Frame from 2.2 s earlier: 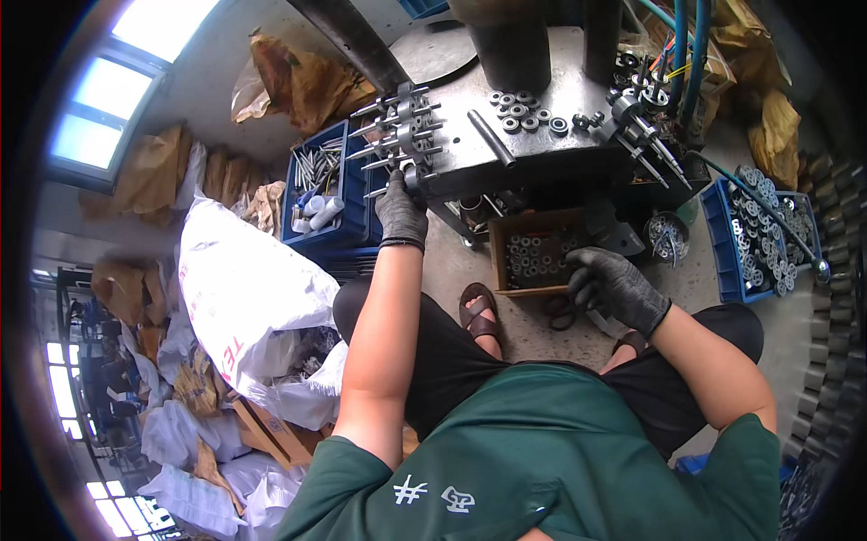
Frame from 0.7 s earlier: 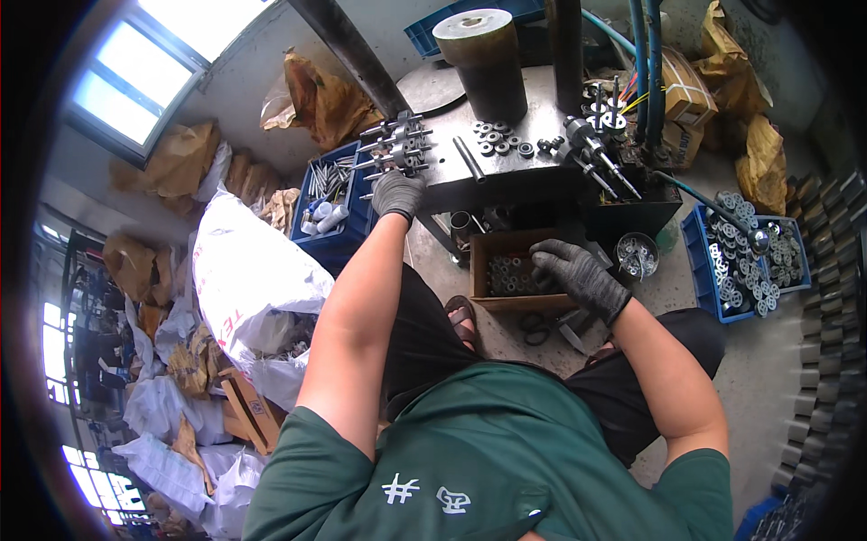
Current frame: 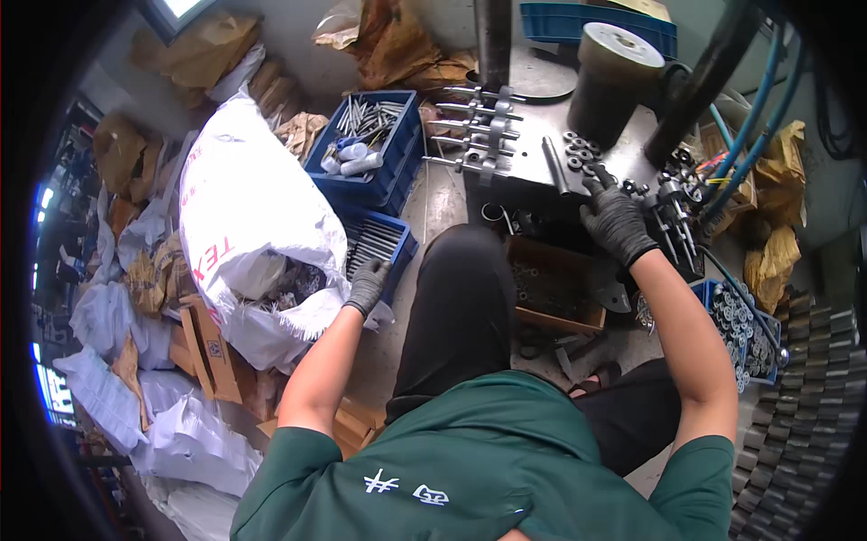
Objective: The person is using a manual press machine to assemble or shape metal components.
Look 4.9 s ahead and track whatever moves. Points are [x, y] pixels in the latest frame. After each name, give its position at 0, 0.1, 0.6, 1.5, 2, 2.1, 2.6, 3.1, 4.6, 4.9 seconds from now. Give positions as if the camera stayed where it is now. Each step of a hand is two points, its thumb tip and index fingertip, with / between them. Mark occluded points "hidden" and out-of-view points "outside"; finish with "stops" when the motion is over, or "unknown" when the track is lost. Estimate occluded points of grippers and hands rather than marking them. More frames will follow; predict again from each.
left hand: [388, 262]/[383, 265] [387, 280]/[383, 281] [376, 290]/[371, 280] [487, 203]/[485, 191] [447, 174]/[449, 166] [426, 172]/[431, 164] [605, 304]/[614, 296] [605, 317]/[605, 309] [611, 316]/[617, 307] [609, 318]/[614, 306]
right hand: [589, 209]/[590, 185] [587, 200]/[586, 178] [612, 260]/[606, 245] [607, 328]/[605, 318] [617, 262]/[616, 253] [631, 255]/[634, 244] [660, 249]/[658, 235] [647, 263]/[651, 244] [655, 267]/[646, 258] [656, 267]/[645, 259]

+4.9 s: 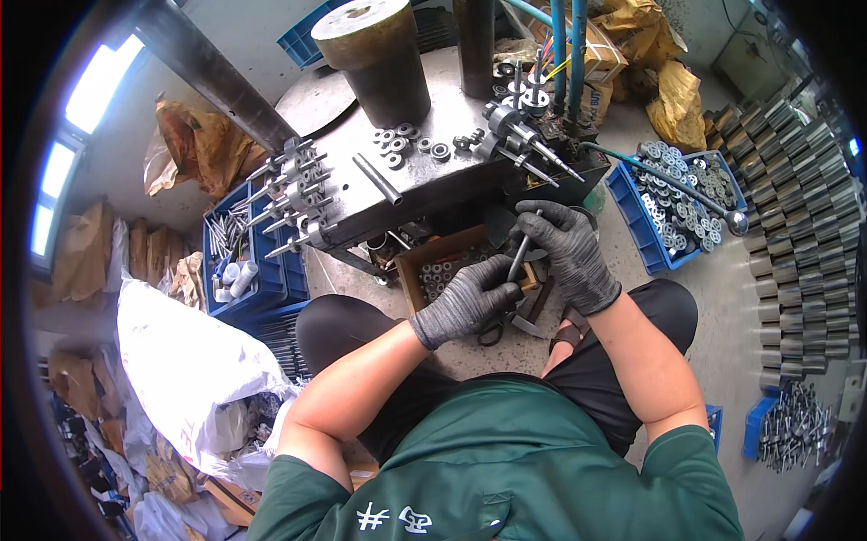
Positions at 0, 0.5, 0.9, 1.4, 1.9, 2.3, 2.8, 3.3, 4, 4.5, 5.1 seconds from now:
steel shaft: [522, 249] [519, 254] [517, 254] [510, 237] [428, 137] [493, 223] [689, 270] [683, 257] hidden hidden hidden
left hand: [519, 289]/[520, 270] [516, 289]/[521, 271] [510, 291]/[516, 278] [511, 257]/[501, 238] [506, 294]/[505, 276] [507, 303]/[502, 284] [498, 316]/[492, 295] [474, 317]/[470, 300] [466, 321]/[462, 305] stops
right hand: [529, 215]/[517, 210] [532, 220]/[513, 212] [522, 233]/[507, 227] [514, 217]/[503, 202] [414, 134]/[416, 126] [502, 218]/[498, 210] [688, 278]/[688, 279] [689, 263]/[687, 259] [664, 234]/[665, 234] [651, 238]/[653, 237] [666, 238]/[675, 243]

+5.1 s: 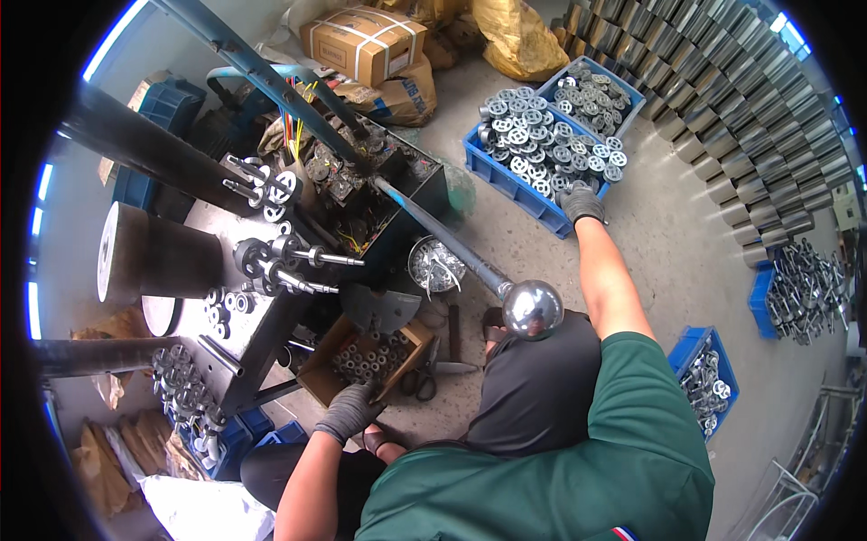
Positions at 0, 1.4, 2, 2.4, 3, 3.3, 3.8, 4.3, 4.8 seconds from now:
steel shaft: hidden [578, 251] [348, 402] [323, 368] [295, 357] [282, 347] [295, 318] [289, 330] [258, 359]
small ball bearing: hidden hidden hidden [315, 363] [281, 351] [266, 341] [281, 315] [274, 325] [242, 349]
round slotted metal rotor: hidden [555, 219] [283, 406] [250, 354] [261, 372] [150, 335] [105, 243] stops
steel sleeve tube: [221, 354] [221, 354] [221, 354] [221, 354] [219, 354] [218, 349] [235, 322] [230, 331] [194, 325]
blue press lever with steel ball knob: [451, 241] [451, 241] [451, 241] [451, 241] [451, 241] [451, 241] [451, 241] [451, 241] [408, 218]
left hand: [384, 407]/[376, 388] [386, 400]/[379, 378] [379, 401]/[378, 377] [354, 383]/[355, 369] [311, 360]/[313, 350] [288, 349]/[291, 337] [297, 324]/[289, 309] [292, 328]/[283, 316] [261, 357]/[231, 342]
right hand: [562, 192]/[576, 189] [552, 215]/[548, 223] [312, 420]/[287, 374] [274, 352]/[260, 308] [289, 367]/[269, 323] [183, 313]/[162, 286] [112, 234]/[119, 198] [151, 222]/[151, 209] [497, 235]/[480, 217]

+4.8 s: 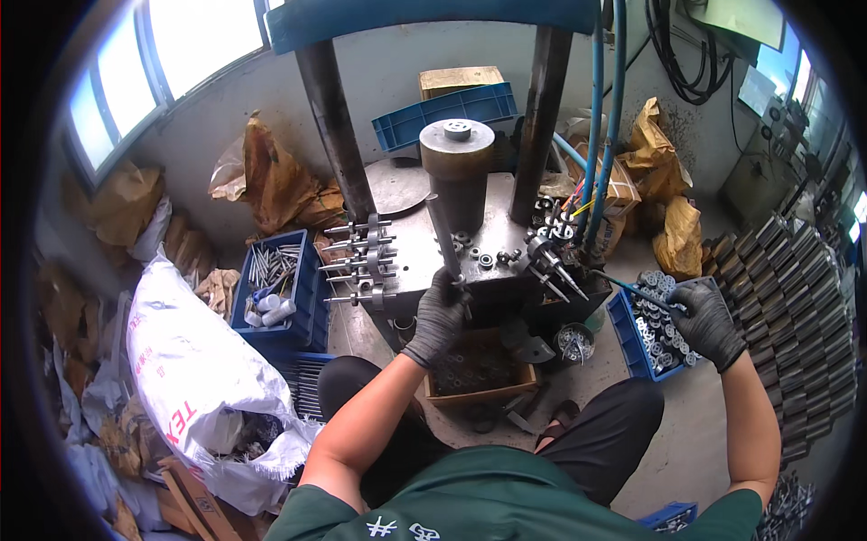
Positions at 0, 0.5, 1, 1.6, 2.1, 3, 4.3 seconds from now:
steel shaft: [462, 296] [432, 117] [444, 106] [445, 105] [455, 113] [456, 109] [457, 117]
small ball bearing: [458, 281] [419, 108] [439, 86] [444, 90] hidden hidden hidden
steel sleeve tube: [443, 235] [367, 81] [423, 43] [439, 46] [449, 56] [452, 55] [456, 64]
blue press lever with steel ball knob: [639, 292] [636, 245] [636, 245] [634, 283] [626, 308] stops
left hand: [464, 298]/[457, 270] [433, 116]/[421, 96] [447, 93]/[442, 82] [453, 100]/[446, 85] [463, 103]/[464, 109] [462, 104]/[459, 106] [450, 88]/[457, 100]
right hand: [677, 313]/[675, 304] [653, 168]/[666, 154] [657, 177]/[656, 176] [668, 283]/[669, 261] [648, 360]/[644, 349] [642, 368]/[649, 369] [650, 361]/[649, 352]

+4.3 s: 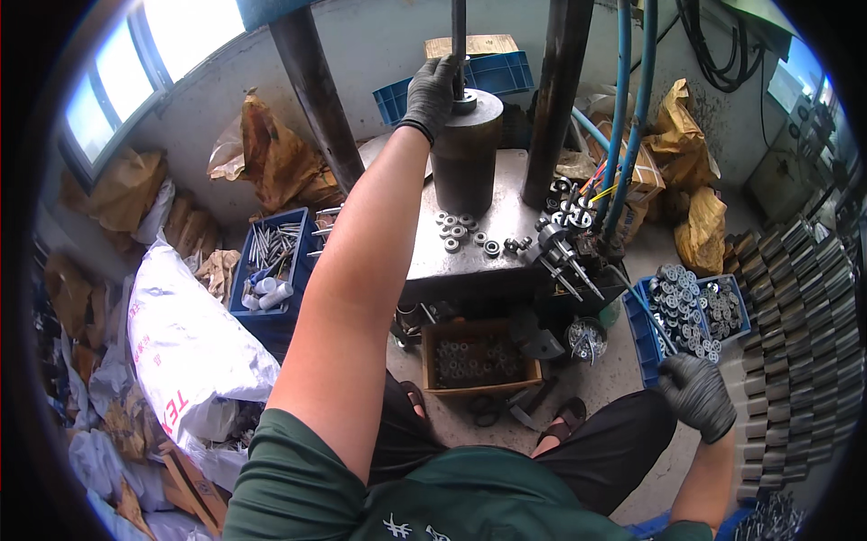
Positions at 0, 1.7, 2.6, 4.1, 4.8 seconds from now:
steel shaft: [459, 87] [459, 86] [459, 88] [467, 306] [495, 319]
small ball bearing: hidden hidden hidden [458, 280] [500, 322]
round slotted metal rotor: [463, 103] [463, 103] [468, 102] [472, 325] [517, 339]
steel sleeve tube: [459, 30] [457, 44] [454, 40] [435, 248] [434, 250]
blue press lever with steel ball knob: [646, 311] [652, 308] [670, 230] [672, 304] [672, 304]
left hand: [450, 54]/[460, 69] [460, 69]/[463, 72] [468, 68]/[468, 69] [465, 280]/[470, 290] [505, 335]/[507, 312]
right hand: [665, 377]/[665, 365] [670, 370]/[666, 361] [686, 136]/[695, 138] [582, 342]/[581, 323] [537, 335]/[511, 341]

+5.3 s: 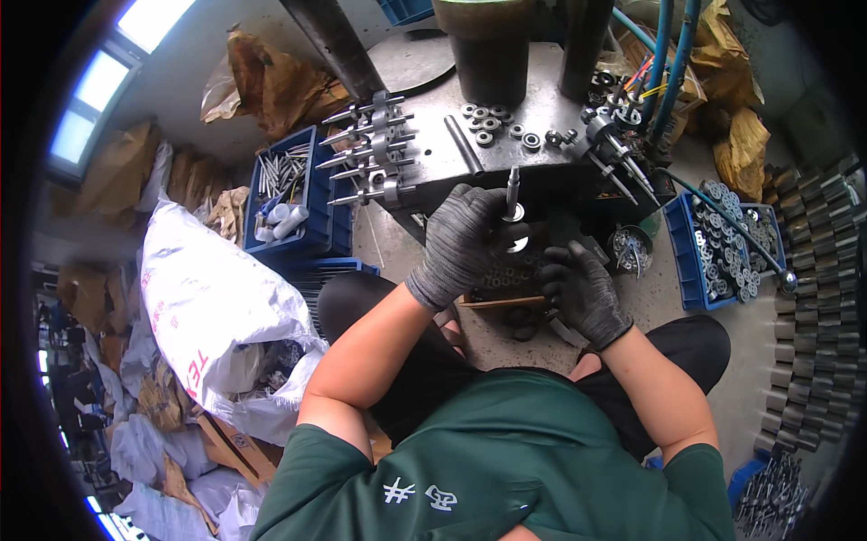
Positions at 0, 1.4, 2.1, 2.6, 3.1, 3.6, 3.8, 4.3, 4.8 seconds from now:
steel shaft: [512, 207] hidden hidden [504, 226] [528, 224] [531, 198] [539, 203] [543, 202] [528, 197]
small ball bearing: [512, 212] hidden hidden [505, 230] [527, 230] [530, 204] [537, 208] [541, 207] [528, 203]
small metal washers: hidden hidden hidden [517, 259] hidden hidden hidden hidden [546, 274]
left hand: [515, 223]/[503, 197] [531, 268]/[530, 249] [506, 268]/[502, 260] [519, 244]/[523, 243] [537, 252]/[537, 243] [538, 217]/[529, 213] [543, 218]/[535, 211] [546, 217]/[538, 204] [540, 210]/[533, 209]
right hand: [575, 241]/[550, 252] [584, 250]/[578, 244] [569, 246]/[563, 242] [537, 231]/[523, 244] [529, 223]/[522, 230] [542, 203]/[538, 206] [545, 202]/[536, 205] [546, 210]/[530, 210] [547, 227]/[545, 231]

